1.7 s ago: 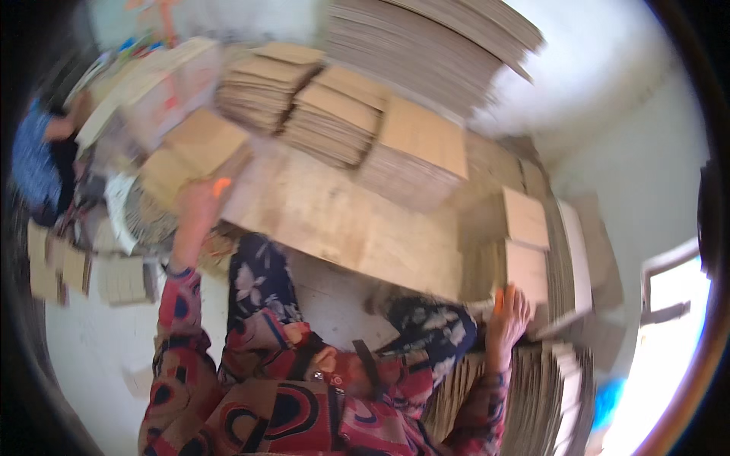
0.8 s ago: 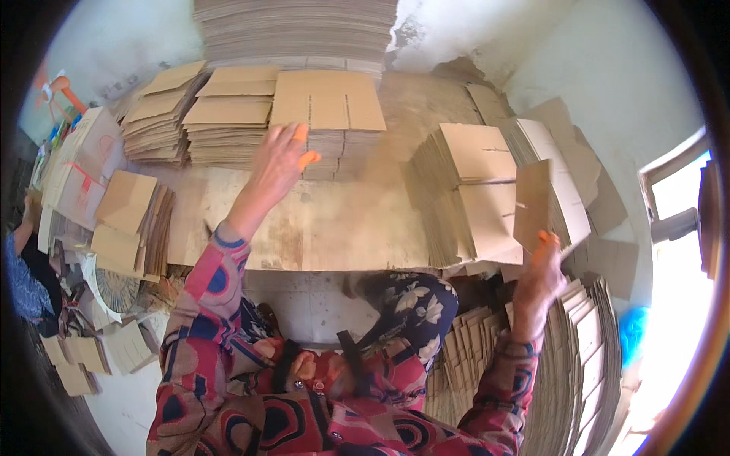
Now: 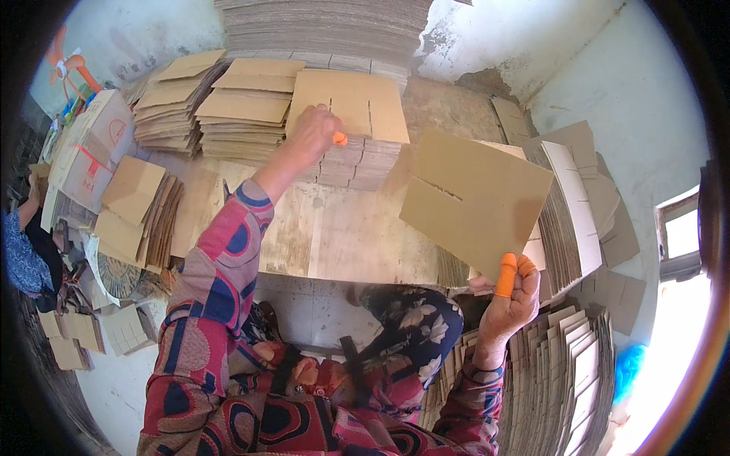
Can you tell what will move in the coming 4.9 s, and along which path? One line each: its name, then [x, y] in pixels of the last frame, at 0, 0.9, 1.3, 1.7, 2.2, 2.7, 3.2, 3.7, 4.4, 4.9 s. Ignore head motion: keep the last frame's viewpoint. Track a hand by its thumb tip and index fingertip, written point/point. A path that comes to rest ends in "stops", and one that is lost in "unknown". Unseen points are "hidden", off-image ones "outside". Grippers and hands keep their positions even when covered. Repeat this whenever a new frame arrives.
single-slot cardboard sheet: [477, 203] [506, 230] [439, 222] [418, 224] [371, 225] [365, 231] [365, 234] [363, 231] hidden hidden
double-slot cardboard sheet: [350, 105] [358, 241] [358, 230] [355, 231] [350, 238] [356, 231] [341, 231] [329, 231] [316, 224] [321, 227]
single-slot cardboard sheet: [515, 259] [515, 259] [515, 259] [515, 259] [515, 259] [515, 259] [504, 240] [522, 231] [313, 237] [284, 239]
left hand: [338, 138]/[334, 134] [333, 248]/[337, 247] [333, 239]/[337, 237] [330, 236]/[337, 234] [332, 232]/[335, 230] [347, 241]/[337, 224] [320, 243]/[303, 214] [307, 246]/[292, 216] [305, 231]/[304, 223] [310, 231]/[310, 224]
right hand: [508, 262]/[511, 254] [540, 295]/[561, 274] [488, 267]/[499, 240] [466, 262]/[472, 235] [409, 247]/[407, 232] [445, 254]/[485, 228] [496, 262]/[504, 265] [529, 260]/[563, 232] [408, 227]/[436, 161] [375, 222]/[390, 160]

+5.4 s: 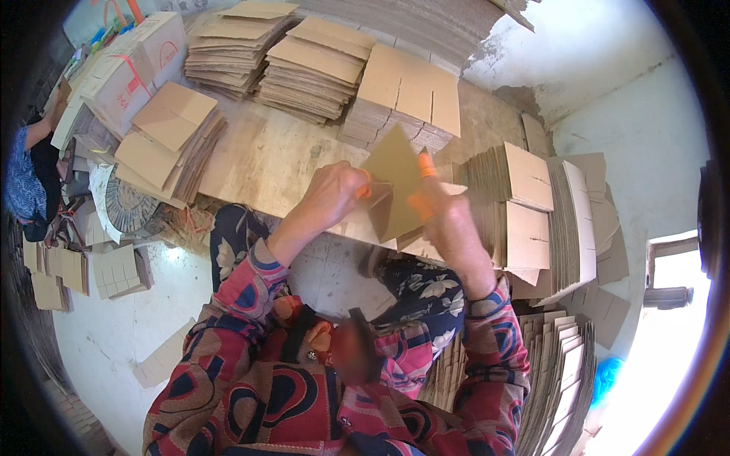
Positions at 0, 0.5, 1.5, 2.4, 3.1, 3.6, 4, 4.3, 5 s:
single-slot cardboard sheet: [411, 234] [420, 193] [371, 224] [160, 133] hidden hidden hidden hidden hidden
double-slot cardboard sheet: [376, 189] [393, 193] [357, 217] [160, 135] hidden hidden hidden hidden hidden
single-slot cardboard sheet: [394, 182] [385, 205] [332, 228] [147, 145] hidden hidden hidden hidden hidden
single-slot cardboard sheet: [528, 177] [528, 177] [528, 177] [528, 177] [530, 178] [564, 166] [547, 192] [550, 213] [489, 203]
double-slot cardboard sheet: [411, 88] [411, 88] [411, 88] [411, 88] [411, 88] [411, 88] [433, 71] [436, 187] [409, 204]
left hand: [363, 189]/[365, 184] [372, 196]/[375, 176] [349, 204]/[357, 193] [169, 167]/[160, 150] [315, 157]/[313, 135] [397, 123]/[400, 105] [420, 86]/[429, 74] [411, 184]/[416, 181] [391, 200]/[393, 200]
right hand: [414, 206]/[425, 159] [406, 207]/[445, 180] [393, 224]/[388, 210] [436, 264]/[447, 251] [498, 185]/[512, 193] [563, 210]/[579, 194] [548, 267]/[563, 254] [557, 267]/[574, 252] [517, 242]/[526, 209]

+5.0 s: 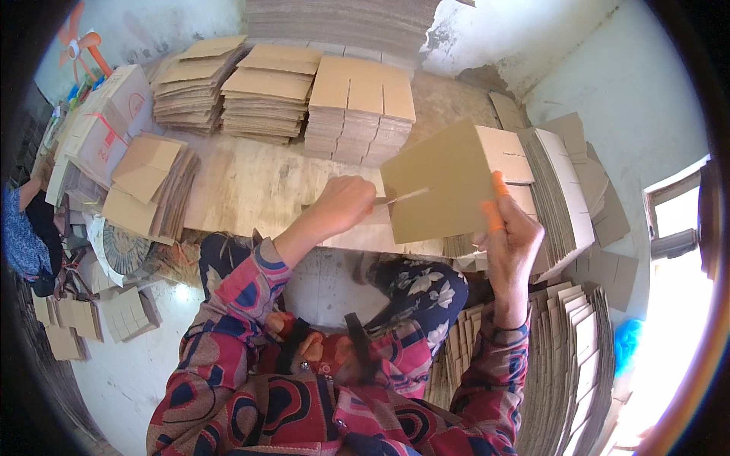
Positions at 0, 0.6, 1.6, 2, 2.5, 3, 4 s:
single-slot cardboard sheet: [439, 185] [394, 193] [391, 211] [387, 209] [379, 238] [375, 237] [368, 225]
double-slot cardboard sheet: [376, 203] [371, 207] [370, 203] [353, 207] [344, 194] [346, 199] [350, 207]
single-slot cardboard sheet: [511, 213] [511, 213] [514, 211] [489, 173] [397, 169] [355, 187] [336, 211]
left hand: [356, 203]/[358, 203] [359, 201]/[357, 200] [356, 211]/[353, 185] [325, 209]/[318, 186] [321, 199]/[328, 197] [323, 200]/[327, 198] [332, 192]/[333, 165]
right hand: [486, 218]/[488, 183] [421, 213]/[414, 191] [494, 231]/[505, 241] [520, 215]/[550, 179] [443, 189]/[456, 140] [383, 208]/[386, 161] [401, 214]/[391, 198]

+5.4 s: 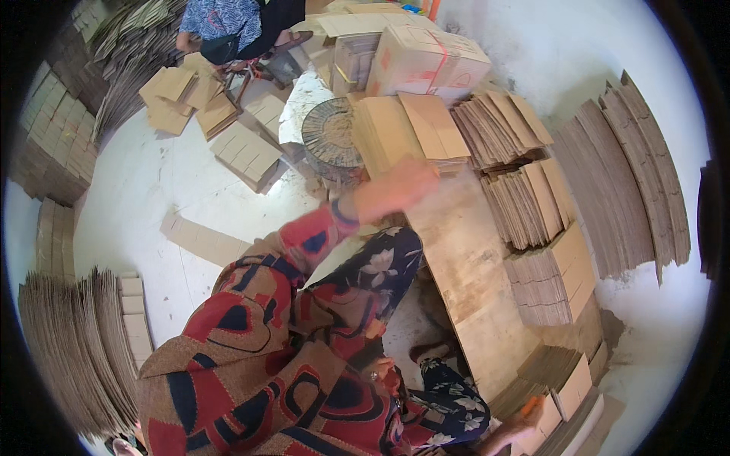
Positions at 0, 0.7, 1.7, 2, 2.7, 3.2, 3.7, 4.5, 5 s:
single-slot cardboard sheet: [574, 385] [576, 383] [605, 356] [584, 348] [561, 363] [571, 377] [579, 402] [566, 357] [554, 343]
double-slot cardboard sheet: [576, 268] [576, 268] [576, 268] [576, 268] [570, 262] [584, 274] [521, 339] [521, 330] [518, 333]
left hand: [425, 186]/[421, 184] [421, 325]/[415, 321] [419, 298]/[414, 292] [455, 303]/[450, 293] [546, 282]/[550, 271] [575, 281]/[582, 277] [512, 328]/[515, 327] [511, 320]/[511, 321] [514, 317]/[514, 319]
right hand: [534, 401]/[543, 398] [557, 387]/[575, 401] [592, 378]/[610, 371] [578, 393]/[599, 388] [540, 394]/[564, 400] [543, 407]/[563, 418] [557, 437]/[573, 438] [565, 397]/[592, 379] [563, 369]/[586, 350]

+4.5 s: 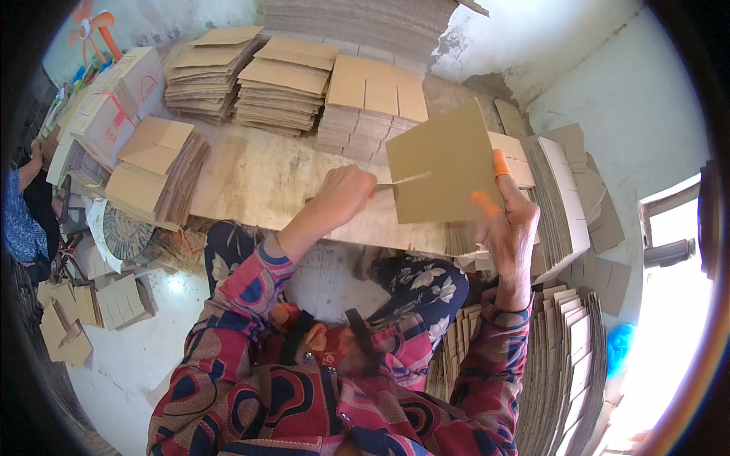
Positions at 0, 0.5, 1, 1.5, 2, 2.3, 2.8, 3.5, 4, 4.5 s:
single-slot cardboard sheet: [443, 166] [415, 168] [398, 165] [382, 187] [385, 191] [380, 189] [381, 192] [386, 222] [379, 183] [374, 226]
double-slot cardboard sheet: [382, 187] [381, 192] [373, 192] [384, 190] [376, 187] [359, 190] [346, 188] [346, 193] [354, 190] [343, 208]
single-slot cardboard sheet: [514, 158] [514, 158] [514, 158] [514, 158] [504, 159] [507, 155] [524, 115] [373, 161] [343, 196] [330, 216]
left hand: [362, 191]/[364, 192] [360, 187]/[362, 188] [356, 187]/[363, 183] [362, 184]/[362, 182] [368, 199]/[361, 179] [344, 195]/[342, 167] [325, 199]/[316, 173] [329, 195]/[331, 188] [334, 196]/[331, 188] [326, 192]/[331, 173]
right hand: [487, 200]/[495, 157] [452, 179]/[454, 141] [435, 178]/[423, 141] [396, 215]/[403, 183] [484, 178]/[498, 179] [505, 175]/[507, 176] [541, 145]/[550, 127] [410, 173]/[417, 132] [371, 192]/[408, 144] [392, 208]/[397, 193]

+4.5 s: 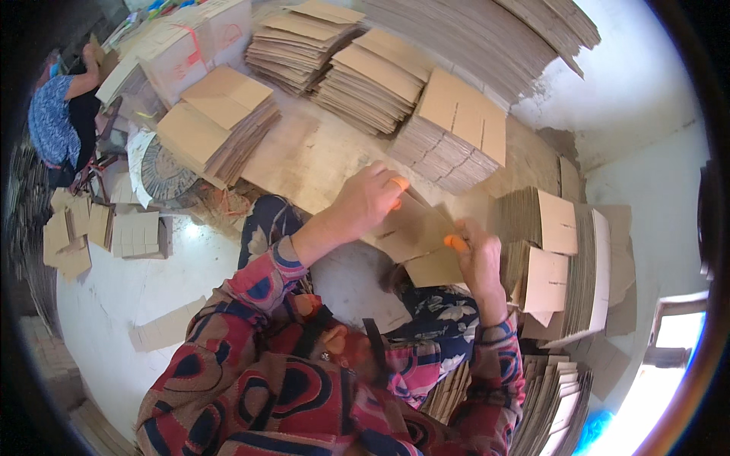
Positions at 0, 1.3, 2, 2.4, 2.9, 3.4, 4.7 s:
single-slot cardboard sheet: [431, 251] [224, 97] hidden hidden hidden hidden hidden
double-slot cardboard sheet: [405, 222] [214, 111] hidden hidden hidden hidden hidden
single-slot cardboard sheet: [394, 228] [196, 127] hidden hidden hidden hidden hidden
single-slot cardboard sheet: [557, 222] [557, 222] [557, 222] [553, 223] [594, 213] [551, 227] [532, 230]
double-slot cardboard sheet: [464, 115] [464, 115] [464, 115] [464, 115] [464, 115] [463, 114] [452, 218]
left hand: [396, 203]/[409, 186] [229, 157]/[224, 143] [230, 149]/[216, 120] [303, 156]/[300, 129] [454, 139]/[457, 121] [448, 143]/[448, 140] [432, 219]/[430, 218]
right hand: [451, 237]/[460, 225] [486, 290]/[488, 283] [547, 259]/[560, 253] [523, 233]/[534, 239] [601, 249]/[610, 241] [557, 277]/[566, 270] [564, 255]/[579, 231]

